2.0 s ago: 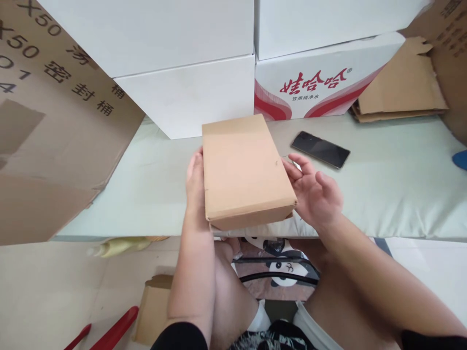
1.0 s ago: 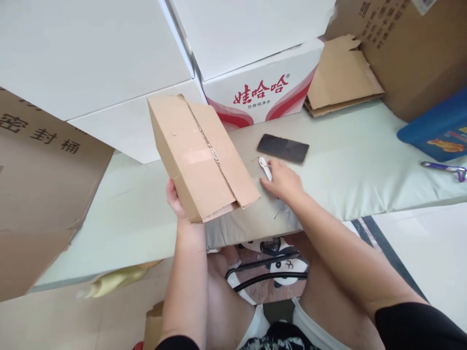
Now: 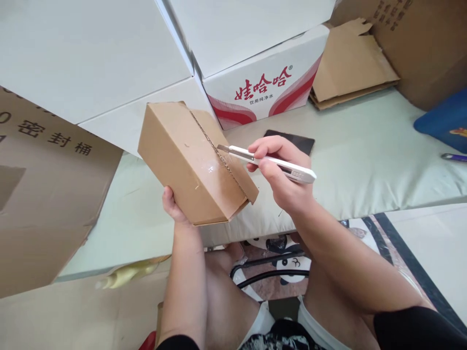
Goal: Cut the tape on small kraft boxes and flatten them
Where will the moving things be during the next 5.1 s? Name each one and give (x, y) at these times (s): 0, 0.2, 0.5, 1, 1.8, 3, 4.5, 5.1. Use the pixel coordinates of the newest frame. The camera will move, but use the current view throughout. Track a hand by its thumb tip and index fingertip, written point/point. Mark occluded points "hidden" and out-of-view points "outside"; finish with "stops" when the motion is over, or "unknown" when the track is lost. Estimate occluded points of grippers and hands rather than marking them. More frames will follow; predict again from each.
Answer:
small kraft box: (196, 161) (192, 162) (190, 163) (182, 161) (184, 161) (174, 160) (182, 166) (186, 167)
white utility knife: (269, 162) (263, 167) (258, 170) (251, 177) (250, 179) (260, 176) (244, 182) (245, 181)
left hand: (164, 185)/(181, 169) (159, 186)/(178, 170) (158, 187)/(177, 170) (155, 184)/(171, 167) (155, 189)/(173, 172) (149, 189)/(169, 173) (156, 192)/(171, 171) (163, 191)/(180, 170)
right hand: (260, 161)/(257, 162) (254, 166)/(251, 169) (248, 168)/(247, 169) (243, 177)/(240, 178) (241, 183)/(239, 186) (253, 176)/(249, 177) (234, 182)/(231, 184) (236, 179)/(233, 182)

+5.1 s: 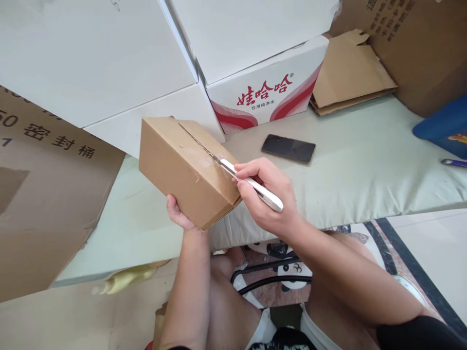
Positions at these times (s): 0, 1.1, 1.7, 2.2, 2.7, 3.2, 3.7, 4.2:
small kraft box: (190, 171) (192, 167) (194, 165) (203, 168) (212, 167) (208, 167) (207, 167) (207, 175)
white utility knife: (250, 185) (334, 134) (260, 179) hidden hidden hidden hidden hidden
left hand: (166, 194)/(183, 173) (163, 193)/(181, 175) (161, 193)/(180, 175) (173, 191)/(189, 176) (180, 189)/(193, 176) (173, 190)/(190, 176) (169, 190)/(190, 177) (173, 191)/(199, 180)
right hand: (240, 183)/(237, 186) (323, 132)/(320, 131) (266, 193)/(252, 174) (250, 177)/(238, 160) (254, 165)/(266, 133) (258, 161)/(254, 153) (267, 150)/(268, 149) (244, 177)/(248, 167)

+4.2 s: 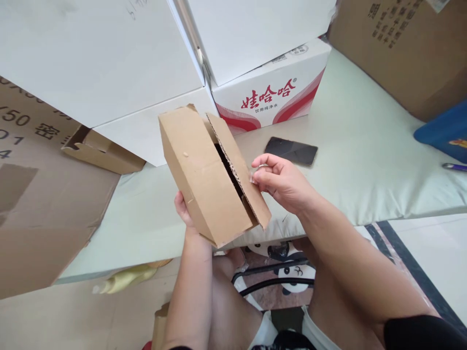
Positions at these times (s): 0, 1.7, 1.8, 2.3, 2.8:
small kraft box: (212, 175) (210, 167) (210, 168) (236, 141) (220, 150)
left hand: (179, 190)/(203, 180) (174, 190)/(197, 175) (177, 190)/(195, 176) (189, 181)/(189, 176) (239, 192)/(197, 169)
right hand: (249, 177)/(253, 168) (250, 177)/(243, 165) (252, 184)/(244, 163) (270, 161)/(263, 158) (252, 177)/(244, 157)

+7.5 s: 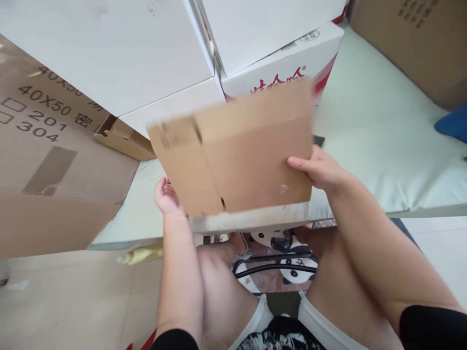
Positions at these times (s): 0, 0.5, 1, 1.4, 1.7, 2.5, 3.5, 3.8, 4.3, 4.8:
small kraft box: (237, 151) outside (353, 75) stops
small kraft box: (124, 139) (124, 139) (124, 139) (124, 139) (124, 139) (169, 183) (198, 195) (202, 195) (204, 197) (210, 203)
left hand: (168, 173)/(174, 173) (207, 167)/(212, 171) (202, 164)/(208, 167) (178, 173)/(184, 175) (150, 187)/(154, 189) (62, 239)/(64, 244) (161, 163)/(168, 163) (170, 158)/(174, 164) (188, 164)/(181, 161) (189, 168)/(184, 164)
right hand: (285, 158)/(278, 150) (403, 141)/(427, 139) unknown

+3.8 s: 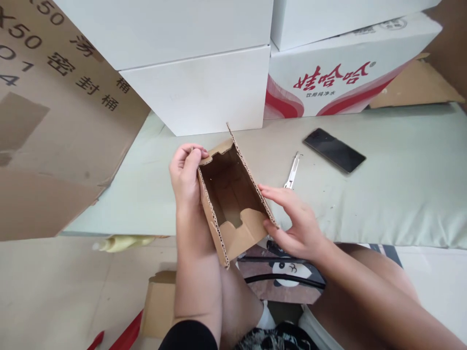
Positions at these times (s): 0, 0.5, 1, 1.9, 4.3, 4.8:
small kraft box: (233, 199) (232, 200) (231, 205) (260, 180) hidden hidden
left hand: (201, 144)/(201, 153) (220, 155)/(206, 149) (220, 160)/(210, 153) (234, 158)/(236, 152) unknown
right hand: (270, 220)/(260, 191) (265, 231)/(245, 221) (256, 199)/(250, 193) (282, 209)/(268, 187) unknown

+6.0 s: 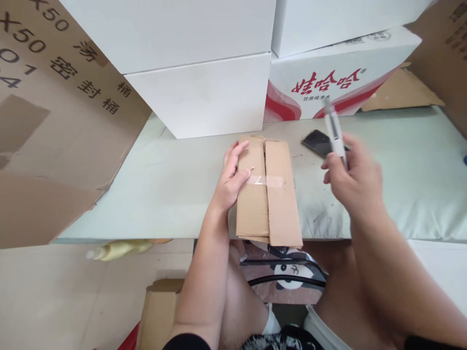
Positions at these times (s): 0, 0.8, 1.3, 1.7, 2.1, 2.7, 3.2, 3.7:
white utility knife: (336, 136) (394, 202) (363, 220) (350, 224) (331, 240) (311, 200) (298, 175) hidden
small kraft box: (263, 190) (283, 192) (287, 190) (287, 190) (284, 191) (280, 189) (278, 192) (284, 173)
right hand: (324, 160)/(325, 144) (348, 175)/(343, 183) (314, 190)/(313, 186) (309, 193)/(308, 194) (305, 203)/(307, 212) unknown

